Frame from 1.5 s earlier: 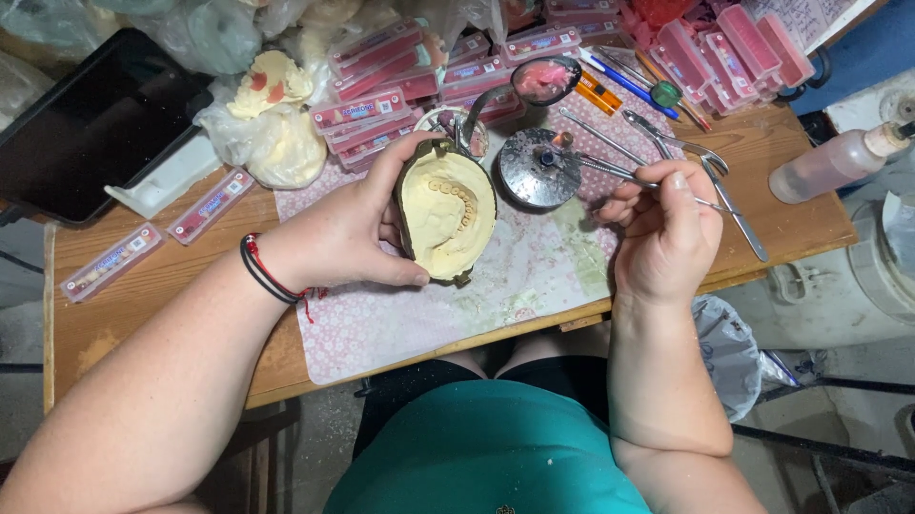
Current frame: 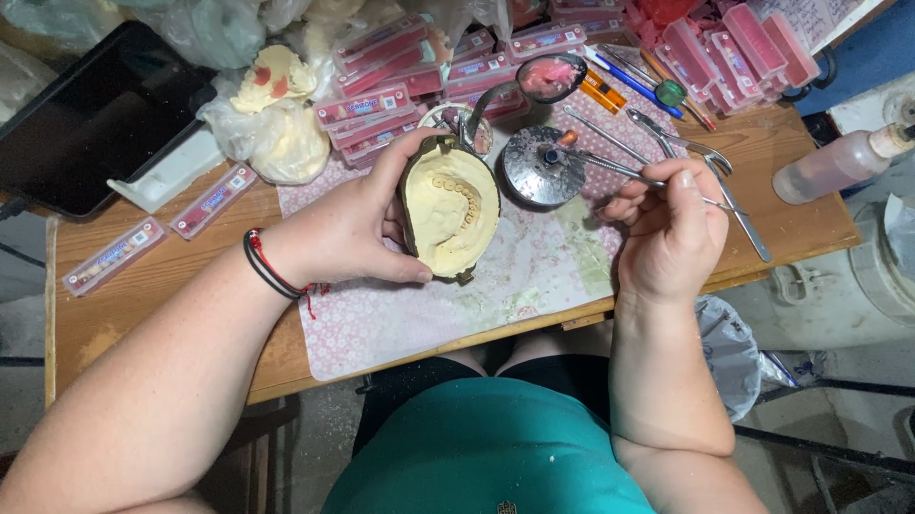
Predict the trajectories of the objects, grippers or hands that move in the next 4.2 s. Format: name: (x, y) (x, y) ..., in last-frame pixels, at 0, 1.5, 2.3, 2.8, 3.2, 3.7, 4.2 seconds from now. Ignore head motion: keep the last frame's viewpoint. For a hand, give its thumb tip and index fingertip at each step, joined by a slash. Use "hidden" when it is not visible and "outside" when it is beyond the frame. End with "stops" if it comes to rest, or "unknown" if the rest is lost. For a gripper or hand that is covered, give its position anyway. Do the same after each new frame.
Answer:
thin metal wax carving tool: (666, 187) (537, 283) (520, 296) (505, 271) (505, 286) (503, 278) (522, 249)
right hand: (679, 172)/(651, 176) (557, 299)/(538, 282) (524, 304)/(512, 294) (484, 261)/(486, 271) (486, 284)/(473, 274) (487, 271)/(469, 267) (508, 236)/(489, 236)

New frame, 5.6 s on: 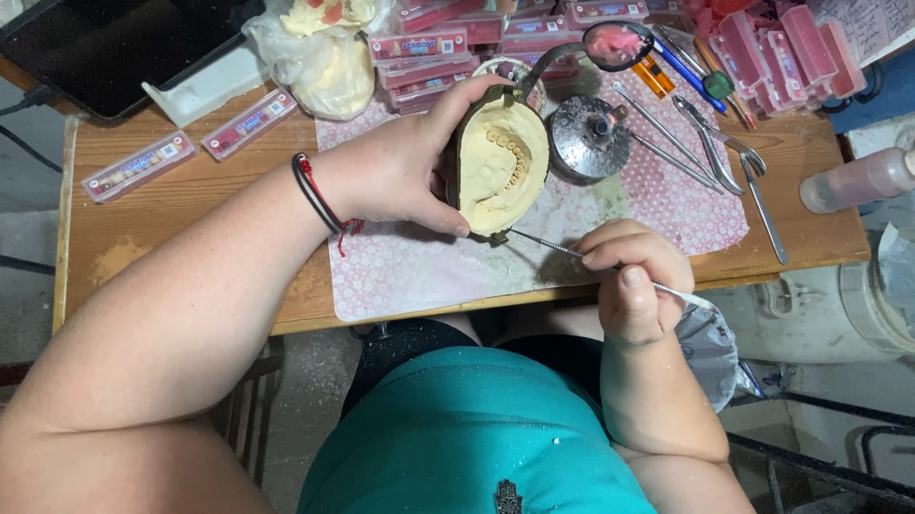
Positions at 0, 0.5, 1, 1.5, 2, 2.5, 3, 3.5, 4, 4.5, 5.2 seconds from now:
metal dental flask with cream plaster and a row of teeth: (502, 163) (504, 164) (503, 168) (336, 182) outside outside outside hidden hidden hidden hidden
thin metal wax carving tool: (608, 266) (614, 267) (819, 184) hidden hidden hidden hidden hidden hidden hidden hidden
left hand: (469, 237)/(500, 79) (463, 236)/(506, 86) (466, 238)/(509, 93) (359, 318)/(210, 71) outside outside outside unknown
right hand: (627, 270)/(591, 263) (615, 257)/(590, 256) (782, 233)/(801, 167) (752, 166)/(738, 156) (404, 471)/(345, 368) outside (238, 386)/(196, 288) outside unknown

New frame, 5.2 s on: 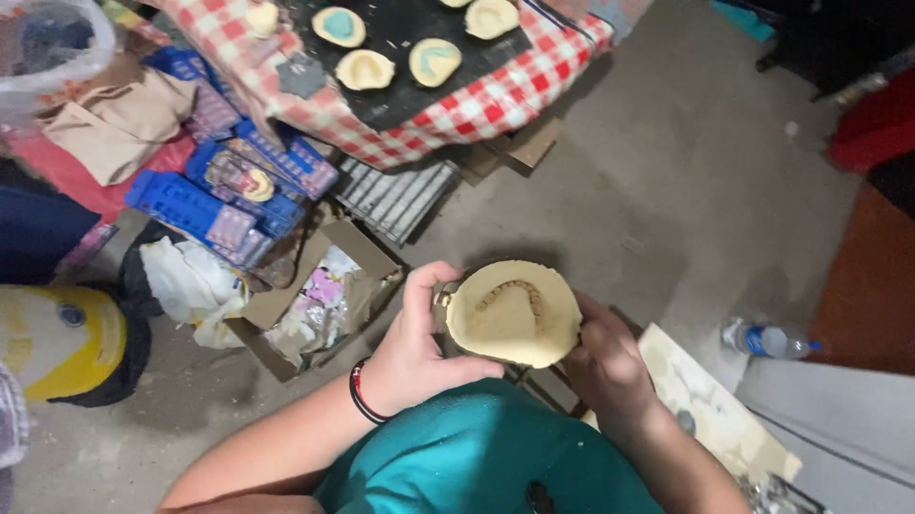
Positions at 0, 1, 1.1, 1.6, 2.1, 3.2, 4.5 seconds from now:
metal dental flask with cream plaster and a row of teeth: (513, 314) outside outside outside outside outside hidden
metal dental flask with hollow cream plaster mold: (365, 69) (365, 69) (365, 69) (365, 69) (361, 72) (375, 100) (376, 156)
metal dental flask with blue-centered plaster cast: (339, 26) (339, 26) (339, 26) (339, 26) (339, 26) (339, 25) outside
left hand: (499, 364)/(452, 263) (436, 119)/(428, 136) (436, 122)/(428, 130) (438, 117)/(420, 118) (418, 131)/(407, 130) (346, 80)/(345, 81) (337, 142)/(342, 143)
right hand: (575, 326)/(526, 301) outside outside outside (376, 96)/(351, 53) (350, 46)/outside (346, 18)/outside

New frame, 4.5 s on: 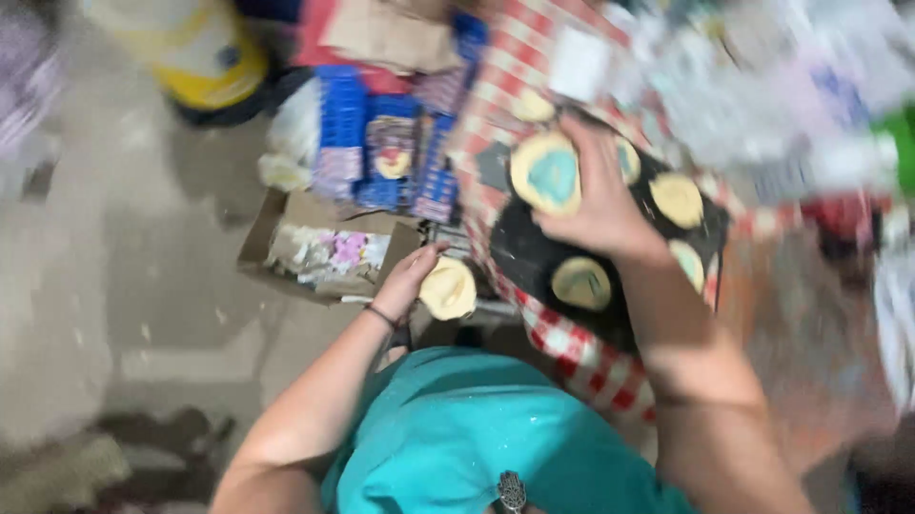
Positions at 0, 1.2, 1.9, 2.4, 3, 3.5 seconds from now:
metal dental flask with hollow cream plaster mold: (448, 288) outside outside outside outside outside
metal dental flask with blue-centered plaster cast: (548, 174) outside outside outside outside outside
left hand: (440, 247)/(450, 243) outside outside outside outside outside
right hand: (541, 223)/(566, 127) outside outside outside outside outside

